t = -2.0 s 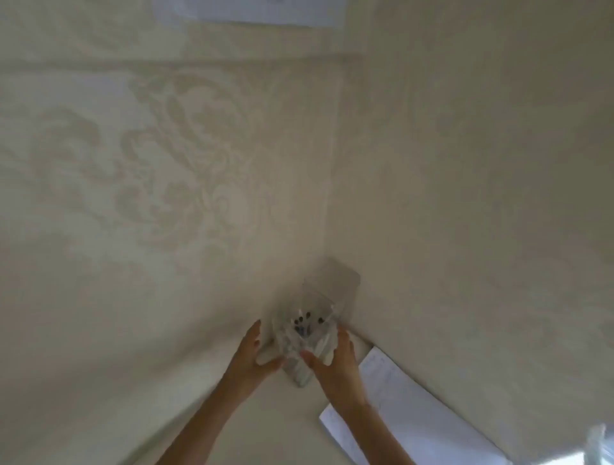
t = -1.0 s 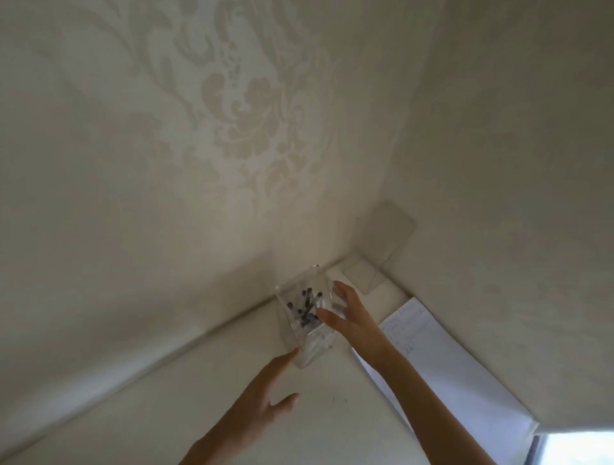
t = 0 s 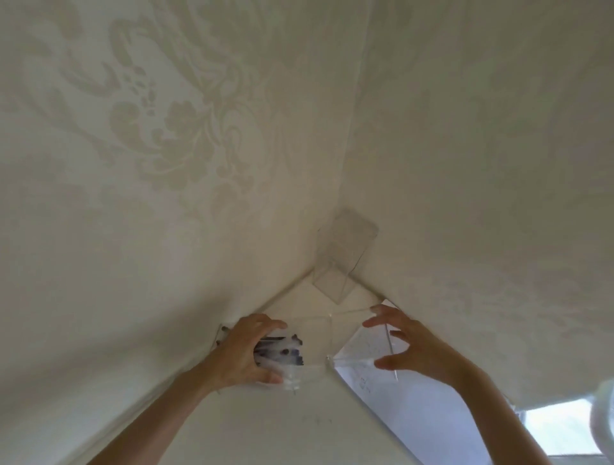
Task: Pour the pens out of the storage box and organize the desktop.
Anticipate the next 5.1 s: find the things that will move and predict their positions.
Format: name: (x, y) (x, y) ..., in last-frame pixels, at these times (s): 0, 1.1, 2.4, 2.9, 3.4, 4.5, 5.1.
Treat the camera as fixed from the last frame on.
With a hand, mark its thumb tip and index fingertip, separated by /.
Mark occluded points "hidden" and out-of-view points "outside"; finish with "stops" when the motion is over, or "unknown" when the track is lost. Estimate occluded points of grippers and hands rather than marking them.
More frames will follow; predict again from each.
clear plastic storage box: (283, 353) (287, 340) (280, 335) (291, 360) (256, 383) (166, 409) outside
pile of pens: (276, 351) (313, 338) (308, 350) stops
left hand: (287, 379)/(288, 318) (285, 375)/(284, 322) (277, 374)/(287, 319) (270, 395)/(252, 324) (248, 386)/(236, 339) (140, 420)/(136, 386) outside
right hand: (370, 365)/(360, 325) (369, 341)/(349, 311) (368, 364)/(352, 317) (341, 365)/(326, 313) (291, 366)/(294, 311) (189, 417)/(199, 392) outside/(153, 435)

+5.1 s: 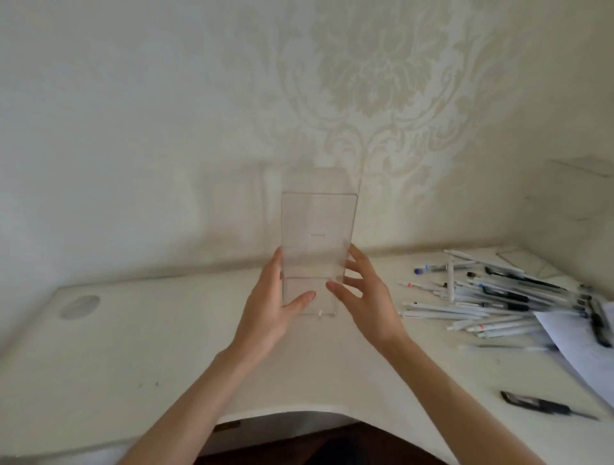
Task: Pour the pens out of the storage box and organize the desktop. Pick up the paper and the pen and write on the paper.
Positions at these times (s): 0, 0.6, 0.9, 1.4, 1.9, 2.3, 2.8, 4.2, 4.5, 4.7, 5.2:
clear plastic storage box: (317, 244) (146, 247) (148, 240) (183, 266) stops
stack of white paper: (587, 350) (587, 350) (587, 350) (587, 350) (587, 350) (587, 350) outside outside outside outside (470, 314)
left hand: (317, 291)/(285, 243) (153, 298)/(121, 255) (158, 288)/(128, 247) (210, 319)/(196, 293) (560, 413)/(548, 367) (602, 404)/outside (587, 400)/(611, 390) outside (607, 353)/(580, 331) outside (426, 288)/(424, 263)
right hand: (327, 283)/(342, 239) (172, 291)/(182, 241) (175, 281)/(184, 238) (309, 320)/(308, 301) outside outside outside outside outside outside outside/(588, 330)

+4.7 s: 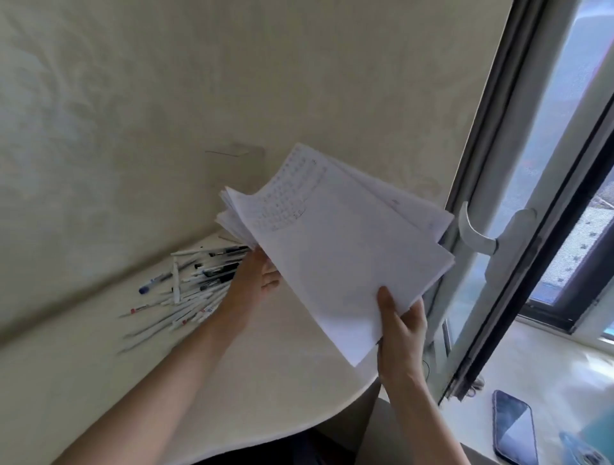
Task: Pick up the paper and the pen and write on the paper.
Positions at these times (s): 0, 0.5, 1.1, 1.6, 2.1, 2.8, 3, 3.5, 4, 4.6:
pile of pens: (197, 288) (197, 288) (197, 288) (197, 288) (251, 262) (255, 267) (255, 263) (262, 264) stops
stack of white paper: (336, 244) (164, 316) outside outside (103, 402) (120, 397) (117, 399) (108, 406) (159, 374) (159, 374)
gel pen with black grip and cap: (231, 349) (231, 349) (231, 349) (231, 349) (231, 349) (231, 349) (231, 349) (231, 349) (231, 349) (108, 330)
left hand: (269, 243)/(282, 244) (116, 314)/(107, 289) outside outside (2, 387)/(5, 334) (36, 373)/(4, 340) (31, 375)/(8, 353) (33, 374)/(1, 353) (101, 340)/(63, 320) (73, 373)/(66, 345)
right hand: (380, 288)/(388, 278) (259, 284)/(246, 275) (83, 363)/(70, 388) (122, 342)/(116, 318) (192, 284)/(193, 269) (161, 277)/(153, 273) (170, 273)/(154, 263) (179, 277)/(178, 276) (225, 296)/(226, 293) (141, 323)/(132, 321)

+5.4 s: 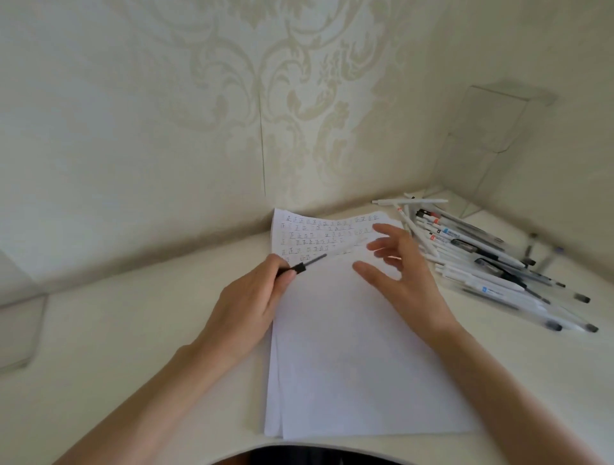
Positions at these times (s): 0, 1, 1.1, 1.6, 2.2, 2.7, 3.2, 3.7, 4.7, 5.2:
gel pen with black grip and cap: (309, 263) (366, 259) (367, 253) (325, 240) (322, 240) (321, 241) (324, 238) (326, 256) (297, 274) (177, 267)
left hand: (295, 271)/(285, 280) (310, 300)/(289, 277) (304, 307)/(289, 268) (293, 309)/(286, 271) (293, 306)/(283, 275) (294, 304)/(282, 276) (295, 301)/(276, 269) (271, 283)/(262, 278) (280, 285)/(275, 285) (189, 276)/(181, 253)
right hand: (354, 263)/(365, 233) (365, 260)/(341, 255) (345, 246)/(340, 251) (302, 248)/(313, 251) (298, 249)/(314, 249) (297, 251)/(313, 252) (302, 247)/(317, 249) (312, 237)/(305, 258) (276, 263)/(289, 276) (315, 243)/(311, 235)

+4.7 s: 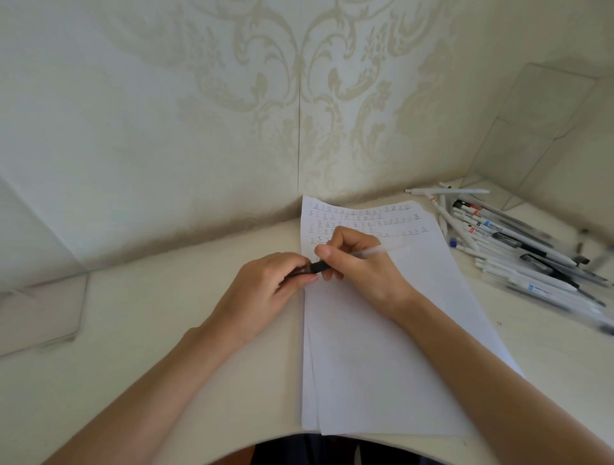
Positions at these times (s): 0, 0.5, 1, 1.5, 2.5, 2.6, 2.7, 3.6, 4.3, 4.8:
gel pen with black grip and cap: (334, 263) (211, 251) (197, 260) stops
translucent pen with black end: hidden (565, 311) (551, 300) (494, 256) (375, 269) (375, 270) (381, 274) (362, 228) (360, 231) (359, 232)
left hand: (315, 273)/(309, 273) (222, 261)/(214, 237) (343, 303)/(342, 271) (335, 279)/(329, 254) (338, 281)/(334, 274) (341, 280)/(327, 283) (342, 289)/(325, 292) (329, 288)/(322, 259) (330, 284)/(327, 255) (331, 286)/(327, 258)
right hand: (312, 250)/(325, 264) (350, 231)/(347, 222) (513, 288)/(504, 275) (444, 230)/(432, 224) (371, 252)/(369, 263) (357, 259)/(362, 270) (354, 268)/(368, 277) (333, 242)/(345, 245) stops

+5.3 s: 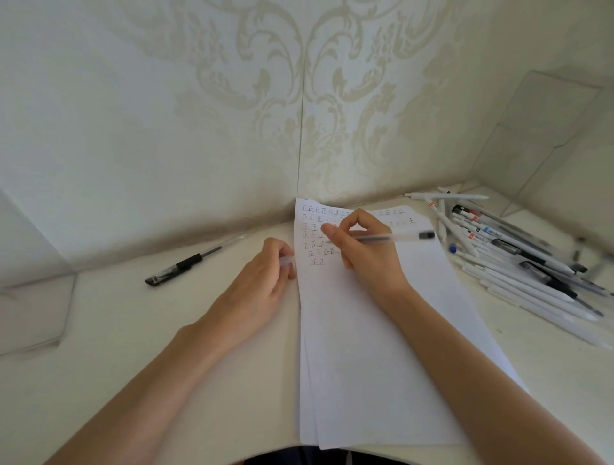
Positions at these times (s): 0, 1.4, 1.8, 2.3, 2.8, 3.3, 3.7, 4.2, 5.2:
translucent pen with black end: (379, 238) (361, 240) (348, 245) (205, 261) (210, 266) stops
white pen: hidden hidden hidden hidden (541, 306) (463, 273) (390, 230) (372, 243) (377, 241)
left hand: (287, 263)/(289, 263) (306, 267)/(294, 269) (310, 267)/(289, 280) (183, 284)/(184, 273) (325, 299)/(325, 289) (321, 297)/(323, 288) stops
right hand: (324, 220)/(342, 238) (330, 225)/(355, 245) (320, 232)/(347, 250) (361, 218)/(355, 232) (512, 296)/(503, 285) (401, 250)/(436, 267) (377, 213)/(378, 206) (332, 228)/(344, 236) (352, 242)/(365, 247)

